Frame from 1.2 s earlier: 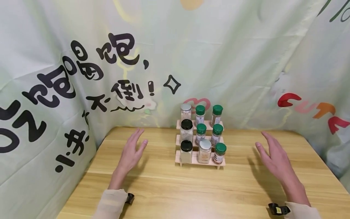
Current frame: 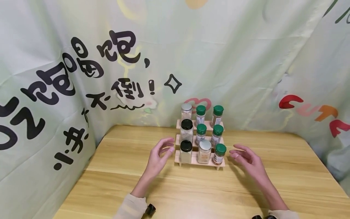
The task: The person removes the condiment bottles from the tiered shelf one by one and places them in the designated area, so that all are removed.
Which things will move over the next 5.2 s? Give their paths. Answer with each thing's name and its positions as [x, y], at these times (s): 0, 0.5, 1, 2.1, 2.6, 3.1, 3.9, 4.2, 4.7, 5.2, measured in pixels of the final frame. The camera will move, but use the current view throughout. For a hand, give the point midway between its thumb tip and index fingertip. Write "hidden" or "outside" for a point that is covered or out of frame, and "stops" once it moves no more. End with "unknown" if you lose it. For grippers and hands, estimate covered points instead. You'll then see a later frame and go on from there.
black-lidded glass spice jar: [186, 152] [186, 152] [186, 151] [185, 153] [177, 148] [163, 142] [161, 142] [162, 139] [163, 135] [163, 134]
left hand: [176, 144] [183, 148] [186, 150] [186, 151] [177, 146] [162, 140] [161, 140] [161, 137] [163, 133] [163, 132]
right hand: [238, 151] [229, 157] stops

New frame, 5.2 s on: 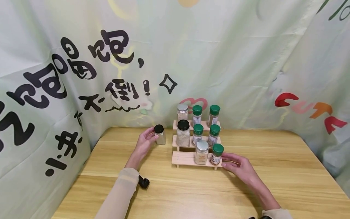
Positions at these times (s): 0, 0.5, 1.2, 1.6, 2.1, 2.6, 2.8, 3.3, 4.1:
left hand: [160, 133] [160, 133] [156, 131] [158, 133] [165, 137] [176, 142] [180, 144] [190, 150] [200, 149]

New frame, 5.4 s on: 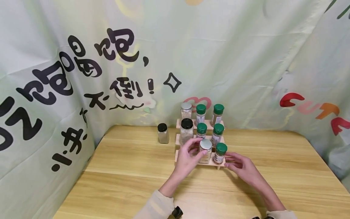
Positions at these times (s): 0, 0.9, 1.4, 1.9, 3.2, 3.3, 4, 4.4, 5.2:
silver-lidded glass spice jar: [205, 151] [205, 155] [203, 156] [189, 149] [154, 134] [152, 133] [147, 136] [147, 136] [148, 133]
left hand: [208, 146] [209, 150] [207, 150] [191, 142] [154, 128] [152, 128] [147, 131] [147, 131] [148, 128]

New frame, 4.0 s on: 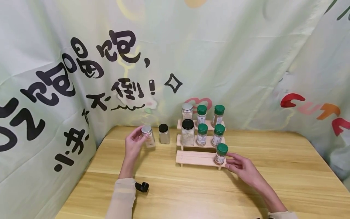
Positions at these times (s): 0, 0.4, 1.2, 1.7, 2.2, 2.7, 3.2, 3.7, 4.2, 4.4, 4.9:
left hand: [148, 132] [148, 131] [149, 129] [150, 129] [144, 124] [151, 127] [163, 133] [174, 138] [190, 145] [194, 147] [204, 148]

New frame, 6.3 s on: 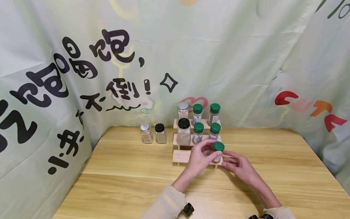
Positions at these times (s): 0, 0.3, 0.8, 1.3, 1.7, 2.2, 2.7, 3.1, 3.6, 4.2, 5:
green-capped bottle of red spice: [218, 152] [217, 152] [211, 154] [197, 152] [187, 150] [173, 144] [161, 140] [155, 138] [146, 137] [137, 135] [134, 135]
left hand: [222, 148] [222, 148] [216, 150] [201, 148] [191, 146] [176, 139] [163, 135] [156, 133] [146, 132] [137, 130] [134, 131]

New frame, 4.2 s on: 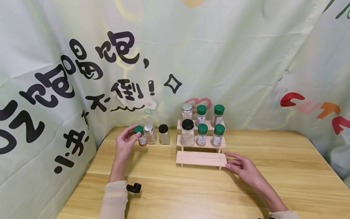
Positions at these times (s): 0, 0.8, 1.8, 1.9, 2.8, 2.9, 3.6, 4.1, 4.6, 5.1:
left hand: [141, 131] [138, 131] [136, 131] [136, 131] [133, 126] [136, 126] [156, 129] [175, 129] [188, 126] [192, 124]

